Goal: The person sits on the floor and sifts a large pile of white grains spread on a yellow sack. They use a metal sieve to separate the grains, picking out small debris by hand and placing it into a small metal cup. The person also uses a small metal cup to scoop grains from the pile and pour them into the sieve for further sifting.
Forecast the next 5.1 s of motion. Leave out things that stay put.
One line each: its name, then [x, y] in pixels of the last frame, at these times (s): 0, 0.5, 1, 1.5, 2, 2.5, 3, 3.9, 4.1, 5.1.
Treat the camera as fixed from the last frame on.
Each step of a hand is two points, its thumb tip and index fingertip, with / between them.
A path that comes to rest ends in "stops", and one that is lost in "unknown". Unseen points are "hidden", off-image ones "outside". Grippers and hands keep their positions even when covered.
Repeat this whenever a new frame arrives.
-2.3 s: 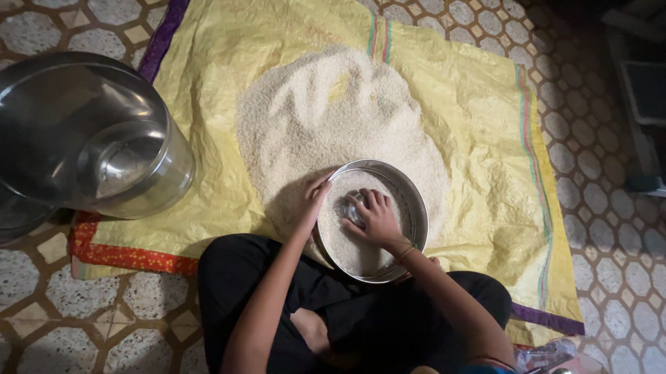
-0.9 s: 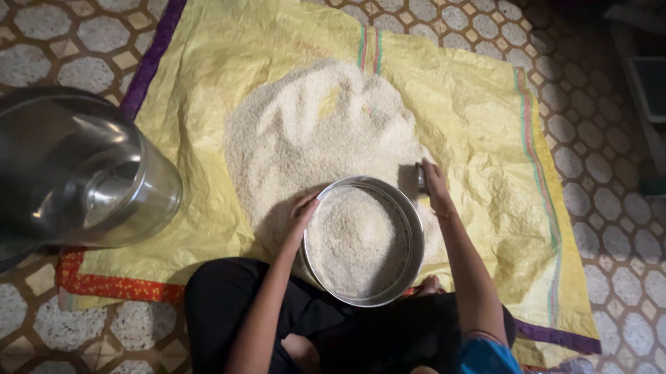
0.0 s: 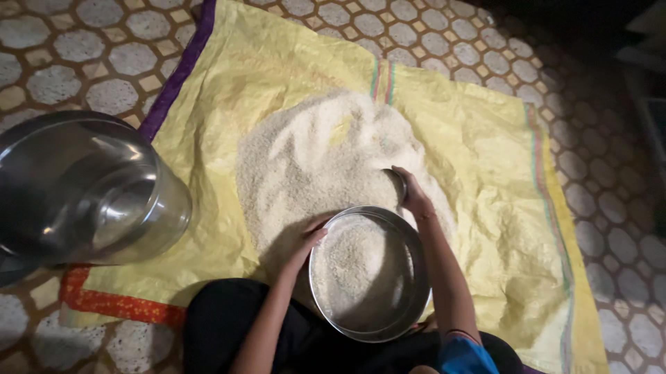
small metal cup: [395, 185] [407, 175] [434, 187] [440, 195] [437, 245] [359, 257] [357, 261] [358, 262] [359, 261] [382, 260]
right hand: [396, 168]/[384, 172] [422, 162]/[401, 158] [459, 184]/[444, 168] [457, 198]/[449, 180] [474, 244]/[435, 222] [345, 271]/[353, 244] [341, 271]/[351, 248] [344, 274]/[352, 248] [344, 274]/[353, 246] [370, 263]/[385, 238]

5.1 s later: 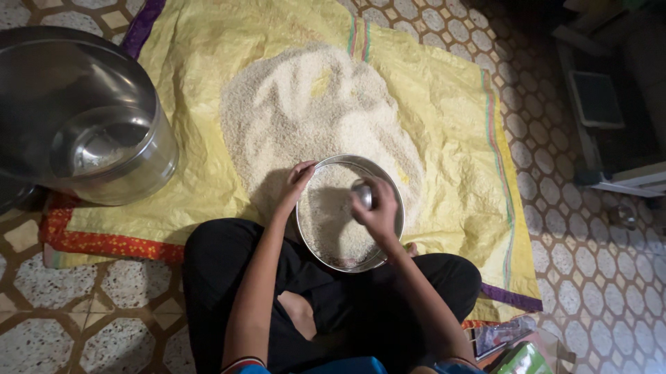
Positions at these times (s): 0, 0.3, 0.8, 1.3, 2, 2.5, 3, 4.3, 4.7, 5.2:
small metal cup: [363, 195] [423, 190] [408, 151] [375, 137] [411, 155] [419, 179] [431, 179] [334, 203] [339, 203] [334, 204]
left hand: [311, 169]/[314, 162] [313, 169]/[314, 163] [273, 102]/[268, 94] [362, 97]/[365, 106] [369, 141]/[373, 122] [274, 171]/[269, 170] [273, 181]/[266, 173] [274, 193]/[272, 183] stops
right hand: [352, 198]/[366, 176] [449, 176]/[427, 173] [408, 138]/[410, 135] [381, 119]/[364, 118] [434, 151]/[415, 135] [447, 183]/[431, 163] [463, 179]/[435, 159] [339, 190]/[346, 175] [355, 201]/[358, 181] [319, 225]/[343, 179]

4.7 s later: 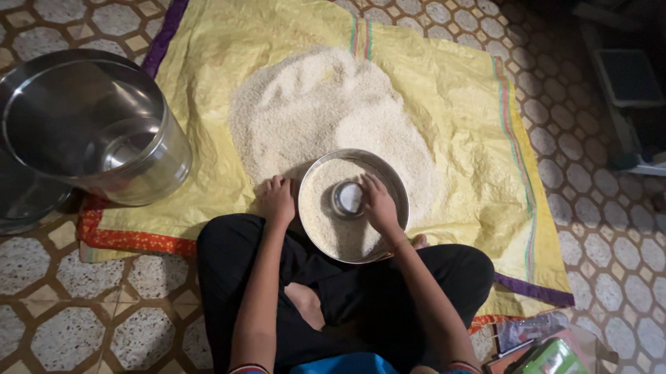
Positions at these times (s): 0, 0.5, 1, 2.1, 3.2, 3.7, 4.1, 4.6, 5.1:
small metal cup: [350, 198] [343, 198] [426, 168] [369, 136] [450, 195] [431, 181] [425, 180] [434, 183] [425, 177]
left hand: [289, 194]/[290, 184] [287, 191]/[288, 181] [290, 180]/[286, 176] [342, 101]/[340, 101] [478, 153]/[474, 152] [475, 185]/[465, 171] [495, 208]/[480, 196] [453, 165]/[442, 147] [479, 183]/[470, 163]
right hand: [364, 195]/[366, 176] [331, 219]/[351, 174] [415, 166]/[429, 158] [371, 122]/[364, 127] [460, 176]/[448, 162] [455, 181]/[449, 166] [433, 180]/[436, 172] [456, 182]/[442, 163] [453, 186]/[440, 166]

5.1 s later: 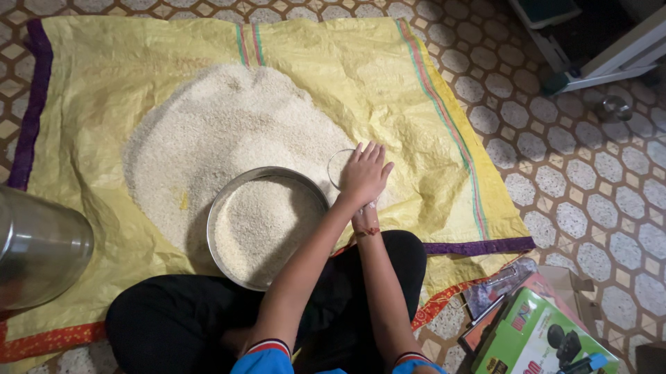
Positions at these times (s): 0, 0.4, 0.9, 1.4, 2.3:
left hand: [393, 166]/[382, 146] [413, 176]/[412, 151] [367, 156]/[358, 139] [408, 184]/[395, 187] [401, 173]/[392, 152]

